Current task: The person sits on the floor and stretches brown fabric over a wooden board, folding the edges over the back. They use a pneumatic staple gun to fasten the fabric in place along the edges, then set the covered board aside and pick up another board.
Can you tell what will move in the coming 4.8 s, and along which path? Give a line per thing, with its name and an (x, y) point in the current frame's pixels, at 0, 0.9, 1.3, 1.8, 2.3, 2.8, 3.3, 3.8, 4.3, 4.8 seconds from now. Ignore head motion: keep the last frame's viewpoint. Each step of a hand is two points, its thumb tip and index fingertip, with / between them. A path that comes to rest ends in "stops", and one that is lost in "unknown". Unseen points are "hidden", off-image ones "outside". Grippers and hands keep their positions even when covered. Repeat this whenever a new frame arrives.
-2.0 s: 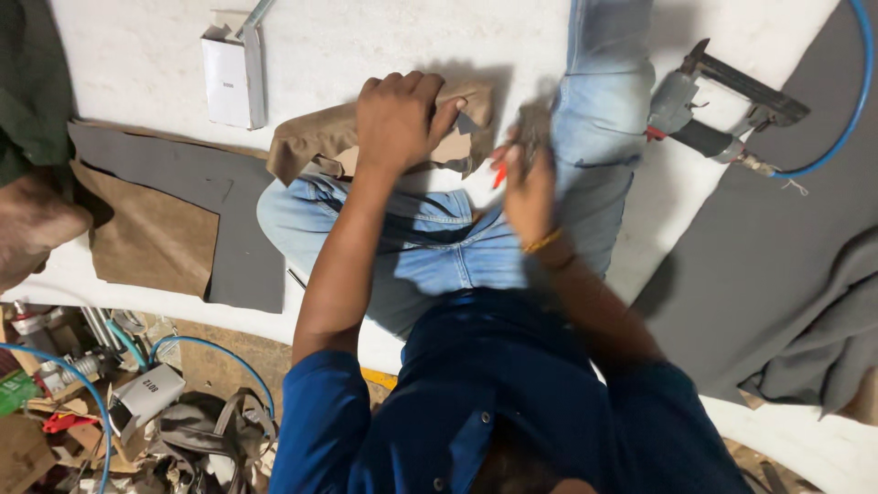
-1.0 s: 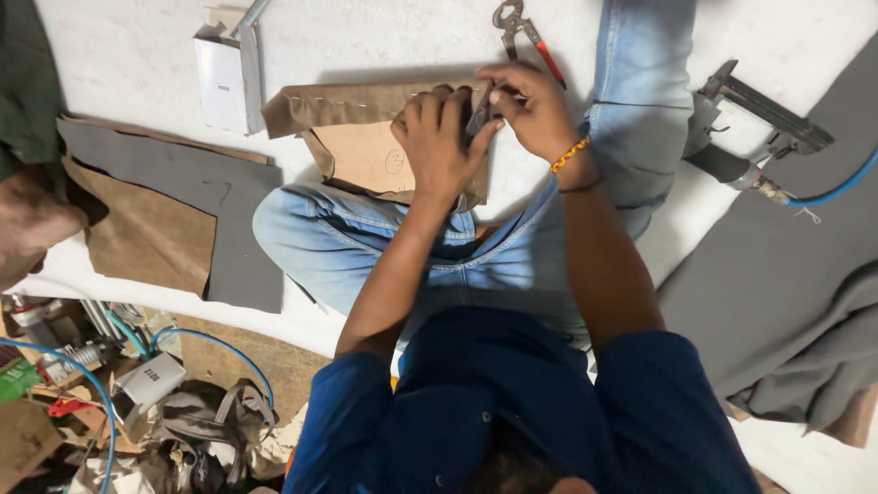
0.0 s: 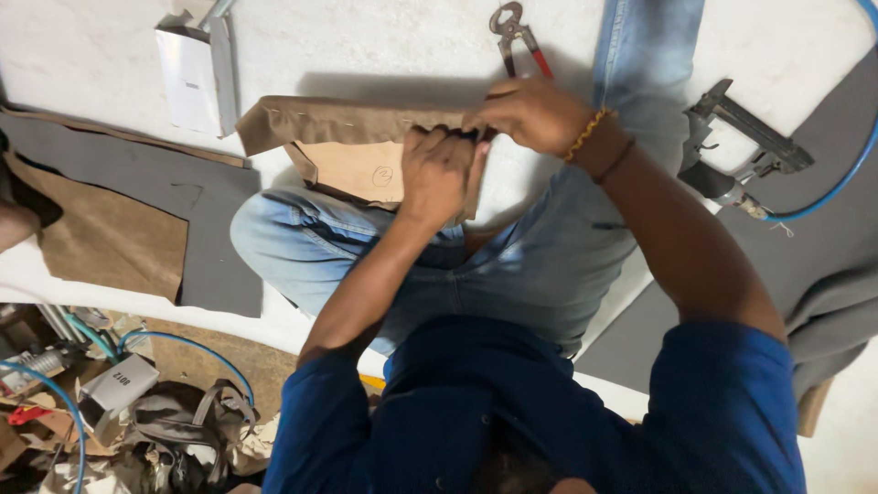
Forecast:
wooden board covered in brown fabric: (368, 154) (364, 149) (348, 131) (345, 130) (327, 129) (318, 134) (335, 136) (352, 151) (392, 128) (426, 127)
pneumatic staple gun: (734, 148) (745, 142) (845, 72) (511, 106) (501, 110) (504, 114) (800, 119) (709, 172) (713, 207) (713, 207)
left hand: (485, 142)/(469, 149) (454, 104)/(445, 112) (427, 54)/(422, 63) (438, 69)/(431, 72) (427, 83)/(424, 82) (415, 74)/(415, 78) (438, 63)/(428, 54) (401, 74)/(397, 58) (345, 211)/(293, 191) (425, 245)/(397, 218)
right hand: (492, 124)/(467, 122) (689, 192)/(724, 166) (812, 127)/(852, 110) (547, 140)/(516, 89) (531, 152)/(513, 99) (527, 173)/(521, 108) (791, 186)/(836, 142) (667, 195)/(686, 175) (487, 187)/(478, 177) (432, 202)/(436, 198)

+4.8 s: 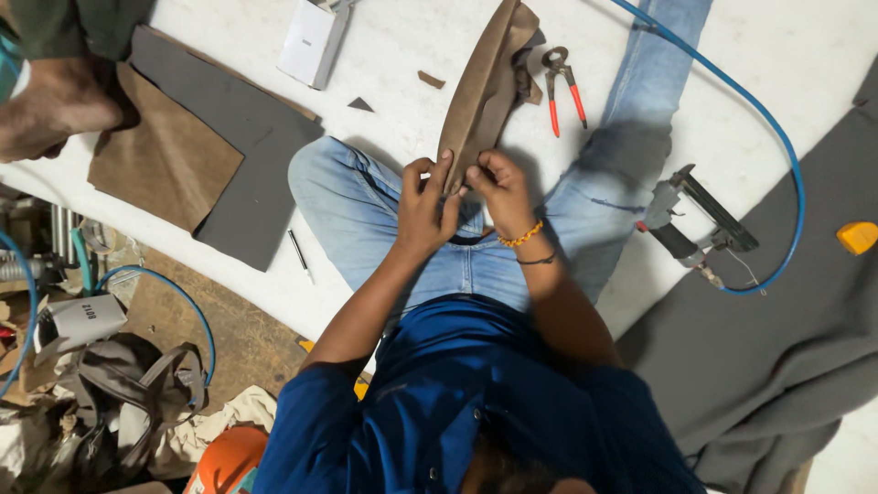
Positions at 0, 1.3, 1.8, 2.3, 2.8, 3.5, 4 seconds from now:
wooden board covered in brown fabric: (483, 93) (539, 115) (522, 126) (510, 96) (495, 106) (495, 122) (492, 110)
pneumatic staple gun: (693, 222) (693, 222) (693, 222) (693, 222) (696, 214) (627, 185) (516, 179)
left hand: (456, 191)/(444, 150) (536, 172)/(546, 113) (503, 122)/(517, 78) (490, 161)/(511, 104) (460, 144)/(473, 85) (460, 144)/(466, 82) (448, 149)/(466, 77)
right hand: (465, 172)/(469, 169) (537, 166)/(523, 156) (520, 159)/(498, 157) (502, 146)/(486, 145) (636, 239)/(670, 233) (605, 234)/(612, 214) (515, 204)/(518, 183)

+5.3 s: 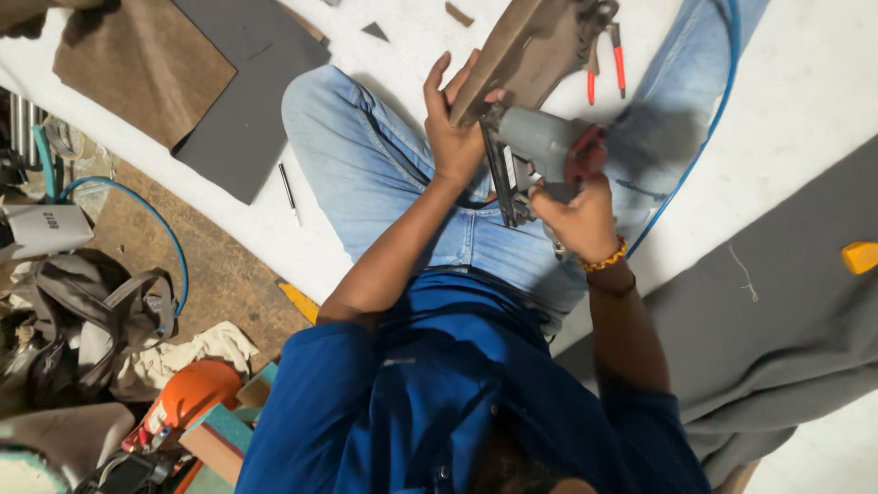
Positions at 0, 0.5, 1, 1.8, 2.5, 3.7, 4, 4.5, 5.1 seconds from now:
wooden board covered in brown fabric: (524, 58) (551, 46) (585, 99) (540, 94) (557, 85) (539, 12) outside outside outside
pneumatic staple gun: (535, 151) (742, 184) (705, 213) (705, 213) (705, 213) outside outside outside outside
left hand: (494, 94)/(450, 56) (515, 110)/(492, 57) (559, 183)/(541, 113) (532, 62)/(548, 22) (556, 138)/(584, 67) outside outside outside outside
right hand: (535, 189)/(559, 174) (700, 219)/(738, 199) (649, 124)/(628, 124) (579, 73)/(547, 74) (573, 79)/(546, 96) (817, 143)/(869, 137) (597, 14)/outside (509, 37)/(521, 27) (521, 12)/outside

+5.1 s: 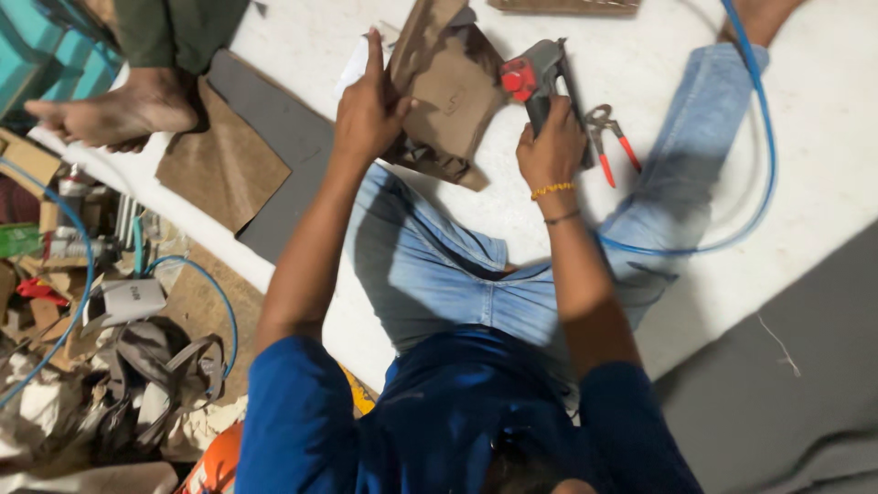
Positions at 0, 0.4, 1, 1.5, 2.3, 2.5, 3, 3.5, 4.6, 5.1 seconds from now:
wooden board covered in brown fabric: (439, 99) (445, 86) (456, 72) (461, 71) (450, 86) (445, 94) (441, 83) (431, 97) (475, 143) outside
pneumatic staple gun: (542, 85) (542, 88) (552, 88) (552, 88) (552, 89) (524, 63) (470, 123) (620, 85) (599, 133) (599, 133)
left hand: (417, 104)/(374, 25) (447, 171)/(413, 98) (458, 156)/(421, 73) (458, 142)/(456, 72) (434, 154)/(431, 93) (425, 153)/(427, 98) (416, 156)/(417, 117) (384, 114)/(355, 79) (386, 178)/(394, 155) (397, 174)/(404, 161)
right hand: (527, 127)/(551, 98) (508, 113)/(520, 88) (459, 110)/(448, 116) (460, 121)/(452, 122) (527, 115)/(536, 81) (519, 104)/(547, 60) (498, 155)/(495, 138) (596, 111)/(599, 84) (543, 193)/(530, 172) (677, 67)/(710, 32)

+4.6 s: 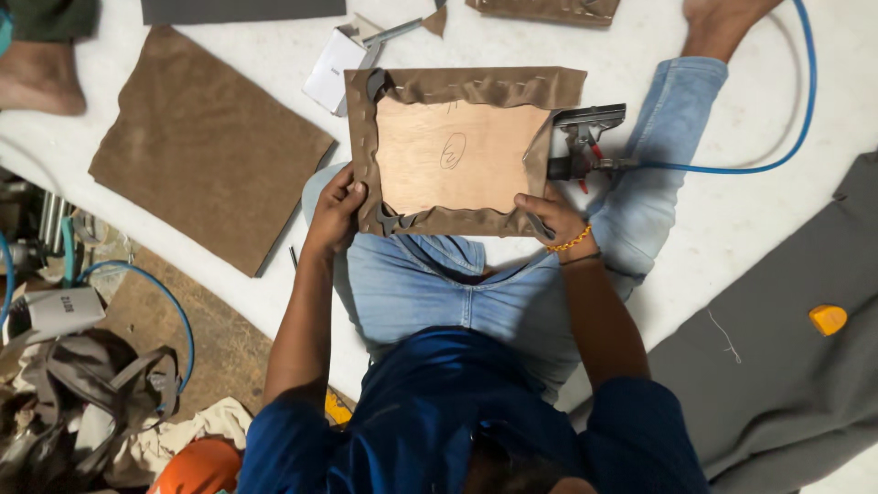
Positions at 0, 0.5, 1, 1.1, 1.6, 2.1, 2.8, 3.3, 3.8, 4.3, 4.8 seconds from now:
wooden board covered in brown fabric: (456, 151) outside outside stops
red-handled pincers: (587, 158) (587, 158) (587, 158) (587, 158) (587, 158) (587, 158) (587, 158) (587, 158) (587, 158) (587, 158) (585, 140)
pneumatic staple gun: (583, 141) (583, 141) (583, 141) (583, 141) (560, 139) (774, 116) (721, 224) (718, 224) (725, 230) stops
brown fabric sheet with grey backing: (209, 148) (209, 148) (209, 148) (209, 148) (197, 161) (196, 155) (176, 159) (273, 202) (448, 280) (474, 138) (502, 127)
left hand: (363, 184)/(370, 159) (372, 179)/(378, 165) (300, 176)/(302, 170) (307, 179)/(299, 170) (295, 162)/(287, 153) (182, 142)/(177, 147) (99, 152)/(90, 156) unknown
right hand: (520, 202)/(507, 179) (650, 87)/(681, 57) (540, 168)/(545, 155) (520, 199)/(525, 185) (548, 163)/(549, 159) (768, 179)/(773, 167) (704, 250)/(708, 245) (689, 249)/(700, 237) (467, 273)/(450, 209) (513, 128)/(523, 123) (561, 116)/(562, 123)

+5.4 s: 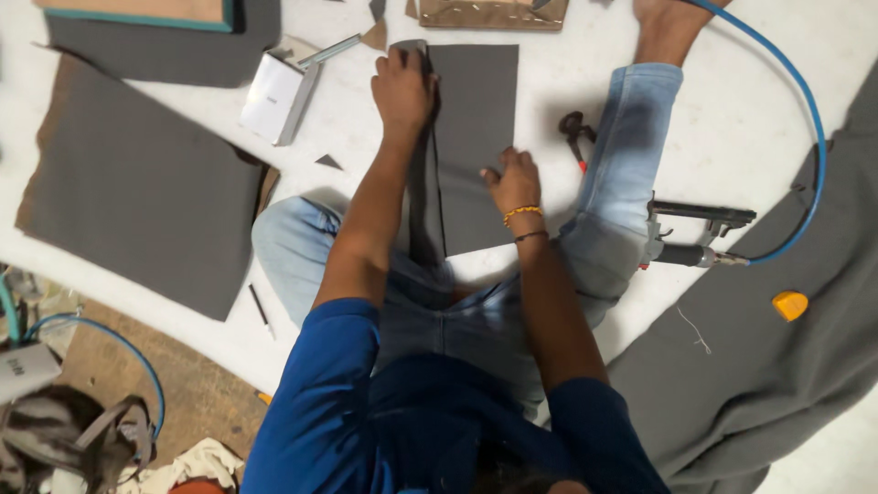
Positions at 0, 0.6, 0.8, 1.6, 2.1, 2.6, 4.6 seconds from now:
brown fabric sheet with grey backing: (464, 148) (457, 148) (460, 149) (460, 143) (475, 148) (481, 124) (481, 124)
left hand: (440, 64)/(423, 43) (254, 12)/(265, 33) (373, 137)/(347, 111) (395, 186)/(368, 161) (397, 193)/(383, 150) (281, 113)/(254, 79) (159, 300)/(119, 304)
right hand: (477, 159)/(499, 142) (482, 168)/(502, 151) (487, 165)/(521, 156) (532, 178)/(552, 151) (521, 182)/(527, 158) (441, 189)/(445, 164) unknown

